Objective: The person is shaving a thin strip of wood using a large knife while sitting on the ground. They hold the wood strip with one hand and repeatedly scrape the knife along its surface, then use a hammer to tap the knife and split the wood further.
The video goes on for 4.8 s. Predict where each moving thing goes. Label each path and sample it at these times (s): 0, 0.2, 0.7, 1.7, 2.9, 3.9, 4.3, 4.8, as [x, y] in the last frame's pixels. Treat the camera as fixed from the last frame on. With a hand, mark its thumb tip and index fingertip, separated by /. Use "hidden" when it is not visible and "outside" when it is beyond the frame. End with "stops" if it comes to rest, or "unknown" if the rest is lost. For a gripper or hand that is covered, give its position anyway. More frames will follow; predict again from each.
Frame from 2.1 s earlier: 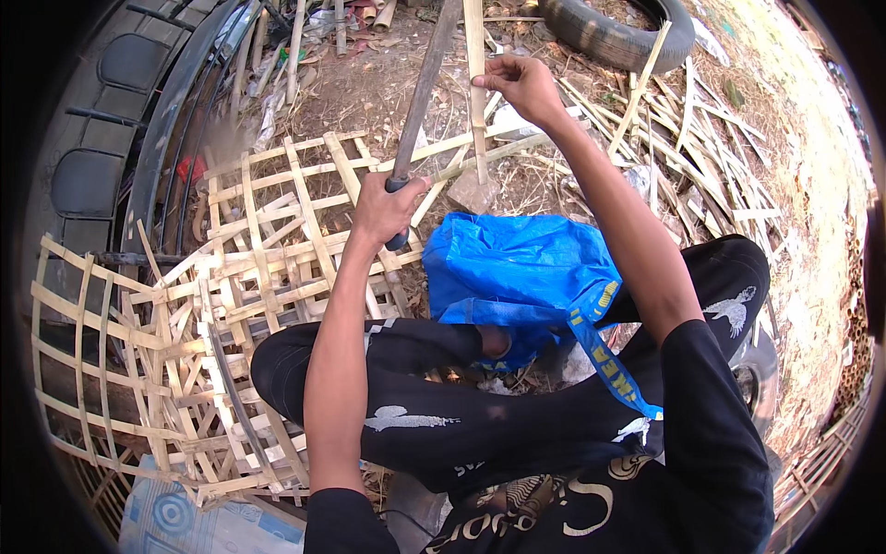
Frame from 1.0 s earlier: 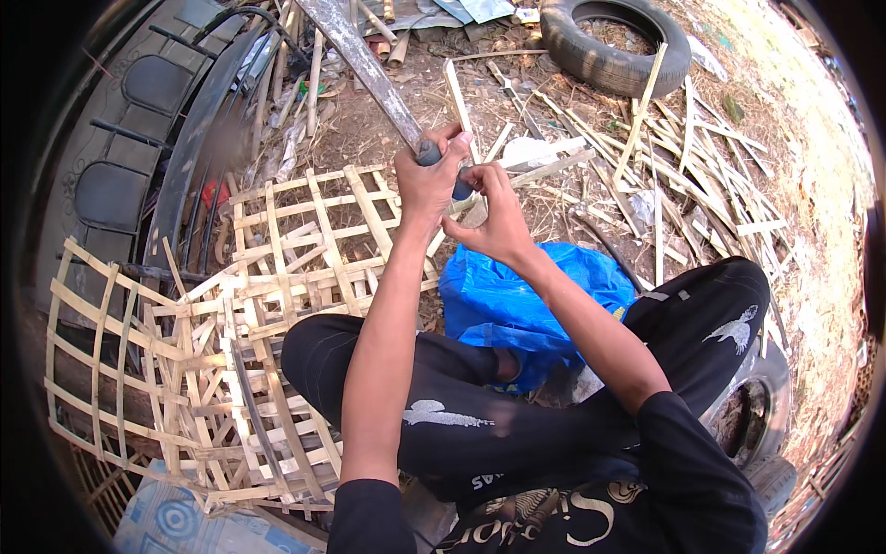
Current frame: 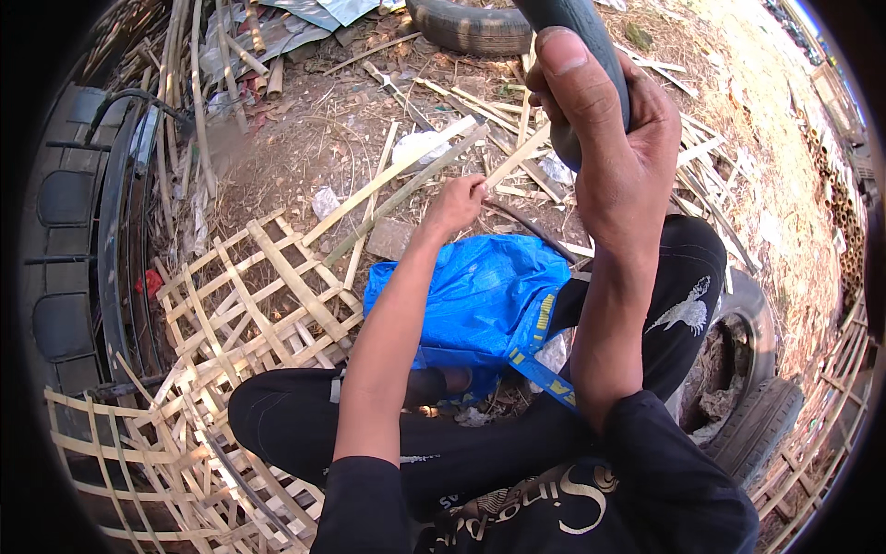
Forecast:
large knife with dark handle: [565, 21] [653, 17] [504, 44] [392, 233] [374, 189] [375, 161] [381, 173] [353, 229]
thin bamboo strip: [515, 159] [386, 115] [314, 211] [305, 233] [290, 226] [270, 213] [300, 220] [302, 218]
left hand: [485, 186]/[484, 187] [392, 143]/[398, 139] [265, 143]/[272, 165] [194, 158]/[238, 172] [193, 136]/[230, 152] [159, 139]/[184, 151] [199, 130]/[226, 149] [208, 121]/[230, 137]
right hand: [551, 39]/[529, 73] [659, 63]/[613, 73] [493, 64]/[500, 120] [407, 265]/[421, 294] [391, 242]/[394, 283] [402, 200]/[407, 252] [404, 223]/[410, 274] [377, 259]/[389, 288]

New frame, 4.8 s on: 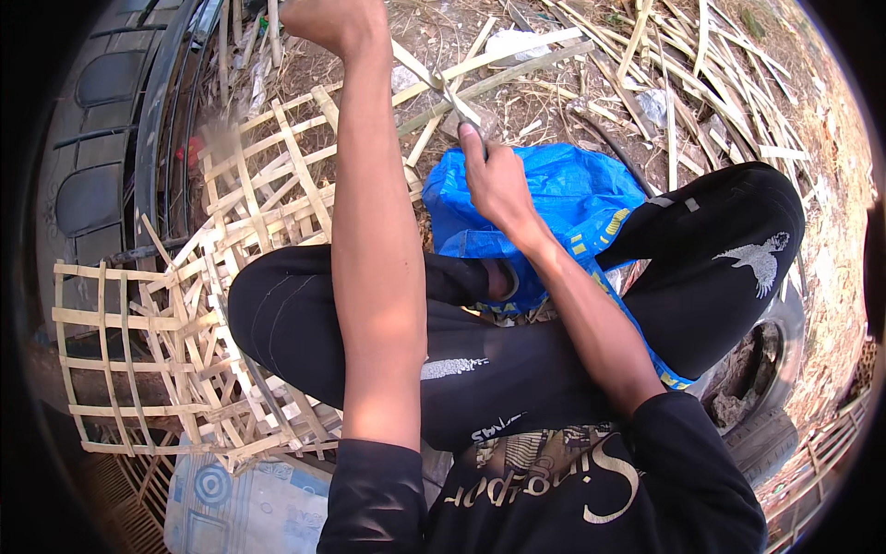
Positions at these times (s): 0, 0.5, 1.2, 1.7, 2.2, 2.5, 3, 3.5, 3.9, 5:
large knife with dark handle: [448, 91] [473, 115] [477, 66] [433, 94] [419, 102] [444, 120] [496, 54] [458, 40] [419, 86] [430, 84]
thin bamboo strip: [403, 57] [387, 72] [398, 74] [407, 78] [372, 79] [369, 75] [371, 58] [381, 53] [379, 54] [378, 61]
left hand: outside outside outside/[296, 11] outside outside/[280, 6] outside/[286, 8] outside/[281, 16] outside/[309, 5] outside/[315, 13] outside/[288, 6]
right hand: [470, 125]/[472, 164] [490, 144]/[488, 183] [482, 104]/[475, 152] [454, 128]/[458, 169] [441, 132]/[450, 173] [465, 156]/[474, 194] [518, 103]/[509, 151] [483, 103]/[475, 153] [449, 121]/[454, 167] [456, 135]/[456, 175]

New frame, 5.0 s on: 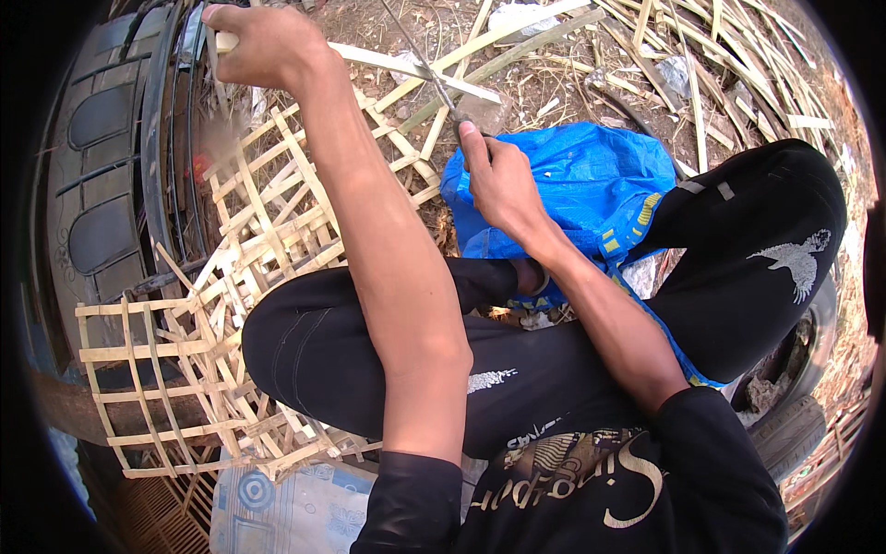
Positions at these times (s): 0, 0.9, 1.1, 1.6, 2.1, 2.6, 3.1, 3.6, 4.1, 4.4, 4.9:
large knife with dark handle: [432, 73] [471, 24] [502, 20] [433, 80] [449, 58] [436, 77] [472, 36] [450, 58] [420, 85] [447, 54] [423, 98]
thin bamboo strip: [367, 57] [379, 59] [372, 52] [368, 73] [354, 53] [352, 57] [333, 66] [374, 38] [353, 60] [368, 40] [355, 64]
left hand: [206, 13]/[254, 17] outside/[293, 5] outside [231, 32]/[245, 46] [233, 12]/[247, 19] [219, 44]/[237, 47] [201, 37]/[216, 40] outside [225, 19]/[237, 25] [219, 8]/[245, 14] [234, 13]/[262, 20]
right hand: [468, 128]/[474, 171] [501, 64]/[500, 131] [532, 52]/[520, 124] [464, 130]/[471, 175] [463, 103]/[468, 158] [456, 118]/[462, 167] [502, 66]/[498, 140] [473, 93]/[474, 152] [457, 111]/[463, 158] [470, 91]/[471, 146] [444, 123]/[460, 164]

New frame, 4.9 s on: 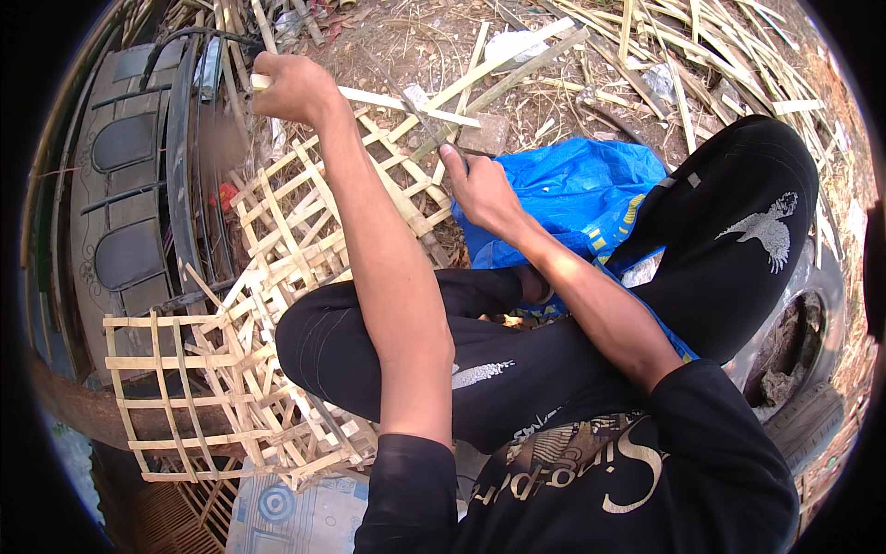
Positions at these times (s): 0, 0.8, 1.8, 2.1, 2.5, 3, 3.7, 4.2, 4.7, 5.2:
large knife with dark handle: [426, 125] [418, 112] [399, 93] [405, 101] [419, 93] [428, 98] [410, 92] [423, 97] [443, 94] [437, 100]
thin bamboo strip: [367, 98] [364, 78] [358, 84] [353, 85] [372, 72] [392, 43] [384, 83] [402, 73] [432, 52] [423, 63]
rusty claw hammer: [615, 123] [615, 123] [615, 123] [623, 123] [621, 113] [462, 73] [465, 104] [446, 74] [470, 25] outside
left hand: [260, 55]/[284, 61] [296, 11]/[307, 37] [421, 130]/[428, 174] [430, 145]/[427, 184] [435, 161]/[428, 173] [445, 150]/[436, 162] [434, 163]/[429, 168] [452, 153]/[445, 172] [455, 151]/[445, 164] [449, 155]/[442, 168]
right hand: [446, 146]/[464, 181] [436, 141]/[449, 181] [560, 72]/[570, 81] [617, 125]/[635, 116] [606, 111]/[613, 112] [492, 75]/[505, 112] [483, 104]/[512, 131] [476, 71]/[502, 106] [506, 12]/[523, 65] outside/[531, 37]

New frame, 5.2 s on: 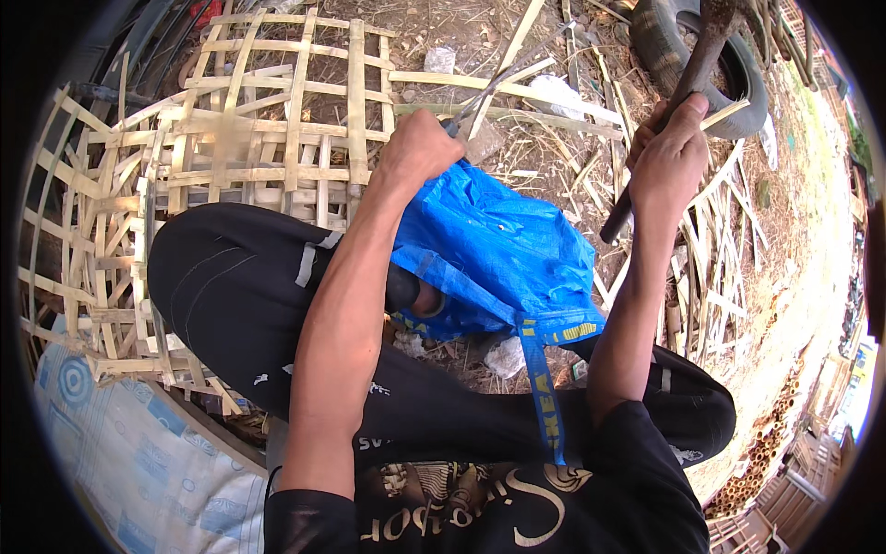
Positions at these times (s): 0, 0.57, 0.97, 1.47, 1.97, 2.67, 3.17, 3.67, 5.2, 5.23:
large knife with dark handle: [487, 91] [472, 71] [466, 71] [487, 79] [452, 79] [458, 111] [464, 120] [470, 125] [476, 138] [471, 139]
thin bamboo strip: [509, 55] [481, 53] [470, 51] [500, 54] [447, 59] [452, 71] [463, 77] [471, 79] [480, 89] [473, 94]
rusty claw hammer: [685, 90] [628, 50] [665, 27] [668, 56] [548, 78] [577, 106] [564, 122] [569, 134] [589, 108] [610, 97]
left hand: [454, 142]/[433, 147] [428, 138]/[417, 146] [416, 141]/[405, 147] [435, 138]/[422, 136] [406, 143]/[392, 156] [409, 173]/[397, 175] [407, 188]/[395, 185] [409, 190]/[397, 196] [407, 200]/[389, 199] [406, 200]/[389, 199]
right hand: [670, 90]/[627, 131] [630, 49]/[597, 86] [659, 32]/[621, 85] [674, 61]/[626, 94] [555, 78]/[559, 122] [577, 101]/[578, 143] [565, 113]/[570, 156] [568, 125]/[561, 161] [590, 120]/[576, 175] [606, 114]/[584, 166]

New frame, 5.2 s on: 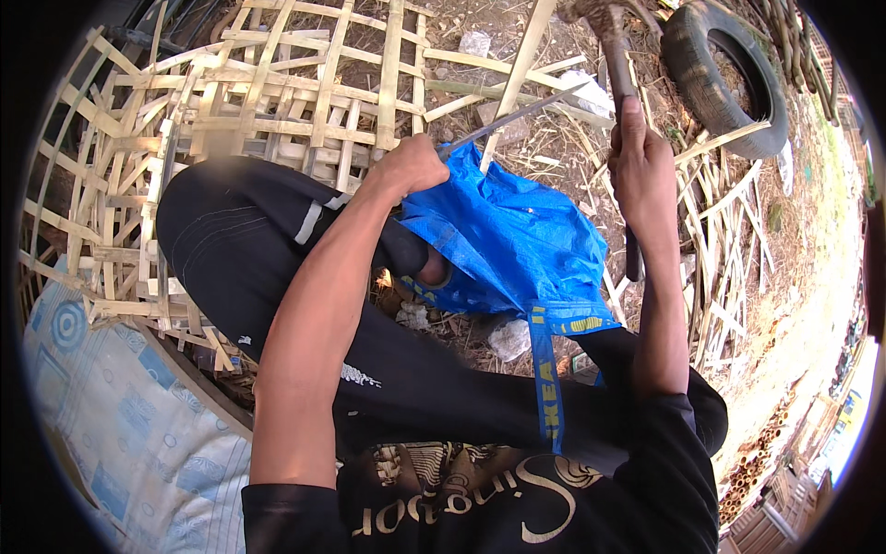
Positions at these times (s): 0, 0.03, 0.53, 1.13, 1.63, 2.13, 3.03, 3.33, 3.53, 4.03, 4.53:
large knife with dark handle: [509, 118] [504, 118] [514, 115] [497, 114] [504, 103] [513, 118] [514, 109] [491, 119] [496, 134] [481, 139] [493, 133]
thin bamboo strip: [519, 72] [512, 76] [526, 75] [520, 68] [499, 86] [516, 108] [500, 71] [488, 75] [509, 87] [501, 82] [512, 86]
rusty claw hammer: [626, 94] [647, 86] [697, 100] [584, 148] [615, 115] [659, 158] [609, 213] [566, 188] [561, 176] [537, 174] [578, 145]
left hand: [435, 168]/[417, 166] [434, 168]/[417, 166] [436, 159]/[426, 160] [438, 146]/[432, 145] [435, 151]/[427, 155] [450, 160]/[435, 160] [436, 173]/[425, 179] [436, 181]/[427, 190] [445, 188]/[436, 201] [447, 189]/[436, 189] [457, 189]/[444, 185]
right hand: [624, 109]/[605, 161] [640, 105]/[613, 153] [680, 104]/[648, 152] [592, 132]/[593, 166] [627, 91]/[612, 144] [659, 68]/[633, 111] [602, 157]/[586, 192] [572, 166]/[557, 204] [567, 170]/[557, 211] [550, 161]/[546, 206] [592, 150]/[575, 203]

